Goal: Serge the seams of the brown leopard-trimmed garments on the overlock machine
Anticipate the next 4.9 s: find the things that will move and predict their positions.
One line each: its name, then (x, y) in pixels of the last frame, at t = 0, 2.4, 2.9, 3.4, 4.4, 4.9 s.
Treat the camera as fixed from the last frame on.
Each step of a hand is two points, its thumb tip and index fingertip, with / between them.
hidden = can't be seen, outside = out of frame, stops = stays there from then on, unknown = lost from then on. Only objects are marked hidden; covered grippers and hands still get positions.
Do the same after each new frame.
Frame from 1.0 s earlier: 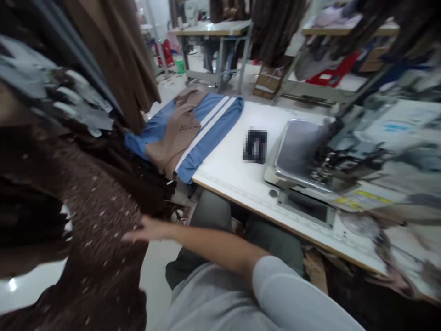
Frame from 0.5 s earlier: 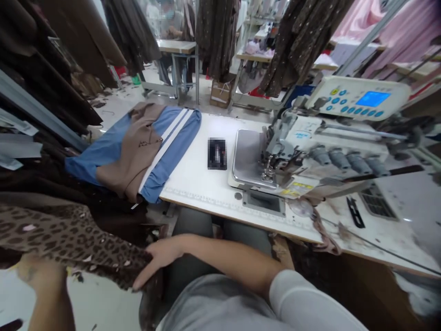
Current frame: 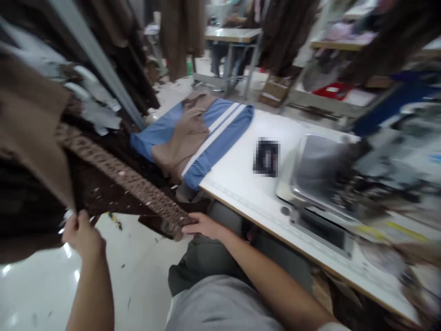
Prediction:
brown leopard-trimmed garment: (103, 179) hidden (151, 184) (226, 154) (217, 181) (220, 198)

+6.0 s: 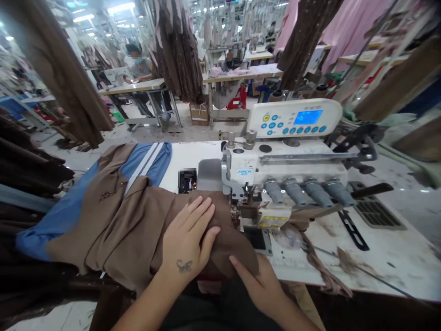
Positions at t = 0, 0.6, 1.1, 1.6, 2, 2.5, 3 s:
brown leopard-trimmed garment: (165, 234) (162, 242) (157, 241) (166, 249) (173, 253) (188, 257) (191, 247)
left hand: (210, 228)/(217, 210) (196, 227)/(197, 222) (194, 225)/(210, 208) (185, 278)/(193, 276) (141, 272)/(130, 296) (186, 268)/(187, 258) (217, 223)/(225, 224)
right hand: (235, 258)/(224, 249) (237, 271)/(230, 270) (232, 255)/(237, 241) (207, 330)/(209, 261) (216, 280)/(203, 268) (231, 301)/(217, 289) (227, 317)/(233, 324)

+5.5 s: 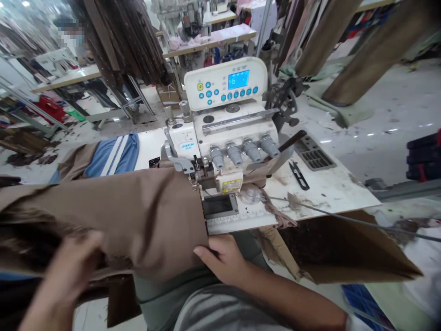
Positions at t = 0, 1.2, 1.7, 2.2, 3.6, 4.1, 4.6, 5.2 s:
brown leopard-trimmed garment: (131, 221) (144, 215) (142, 201) (143, 200) (132, 215) (179, 279) (200, 283) (172, 239)
left hand: (121, 242)/(123, 237) (92, 217)/(93, 209) (186, 202)/(185, 180) (168, 168)/(174, 161) (154, 272)/(154, 266) (158, 251)/(168, 244) (164, 297)/(152, 240) (179, 205)/(179, 186)
right hand: (196, 249)/(218, 262) (196, 244)/(214, 259) (196, 243)/(213, 258) (194, 213)/(209, 226) (207, 200)/(204, 201) unknown

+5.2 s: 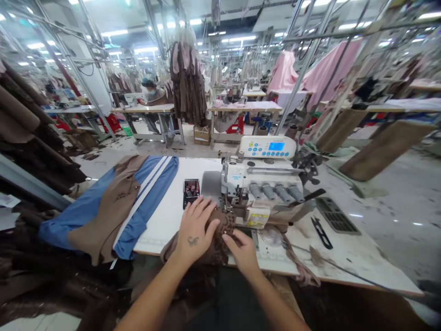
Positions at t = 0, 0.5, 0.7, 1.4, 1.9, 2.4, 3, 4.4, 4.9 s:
brown leopard-trimmed garment: (203, 246) (200, 247) (201, 242) (211, 242) (210, 235) (200, 228) (203, 230) (179, 241) (210, 217)
left hand: (216, 218)/(218, 203) (212, 215)/(212, 214) (196, 212)/(198, 214) (216, 209)/(218, 209) (213, 197)/(210, 197) (176, 266)/(169, 251) (176, 276)/(175, 265) unknown
right hand: (222, 230)/(220, 234) (211, 244)/(214, 244) (202, 246)/(206, 258) (221, 249)/(234, 270) (221, 242)/(233, 261) (224, 245)/(236, 263) (224, 245)/(235, 264) (222, 270)/(227, 287) (234, 216)/(235, 233)

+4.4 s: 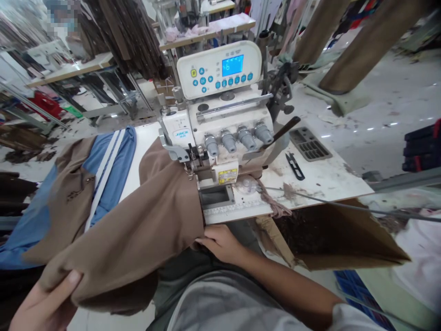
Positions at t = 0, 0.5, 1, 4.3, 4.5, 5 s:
brown leopard-trimmed garment: (141, 230) (160, 199) (125, 185) (153, 178) (151, 178) (142, 173)
right hand: (195, 240)/(205, 250) (191, 187)/(198, 204) (190, 222)/(199, 236) (191, 234)/(208, 247) (193, 225)/(210, 238) (190, 198)/(191, 211)

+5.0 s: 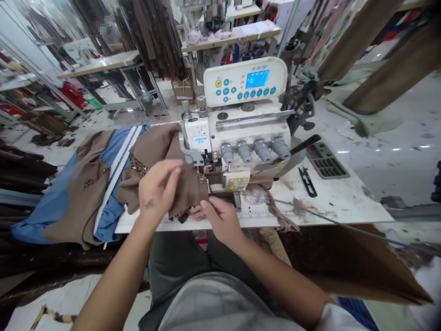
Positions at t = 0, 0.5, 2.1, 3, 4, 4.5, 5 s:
brown leopard-trimmed garment: (158, 170) (150, 166) (176, 285) (169, 232) (177, 228) (181, 217) (185, 202)
left hand: (179, 167)/(184, 160) (188, 162)/(191, 155) (188, 285)/(196, 238) (192, 210)/(198, 192) (189, 185)/(194, 185) (191, 172)/(188, 173) (179, 148)/(177, 148)

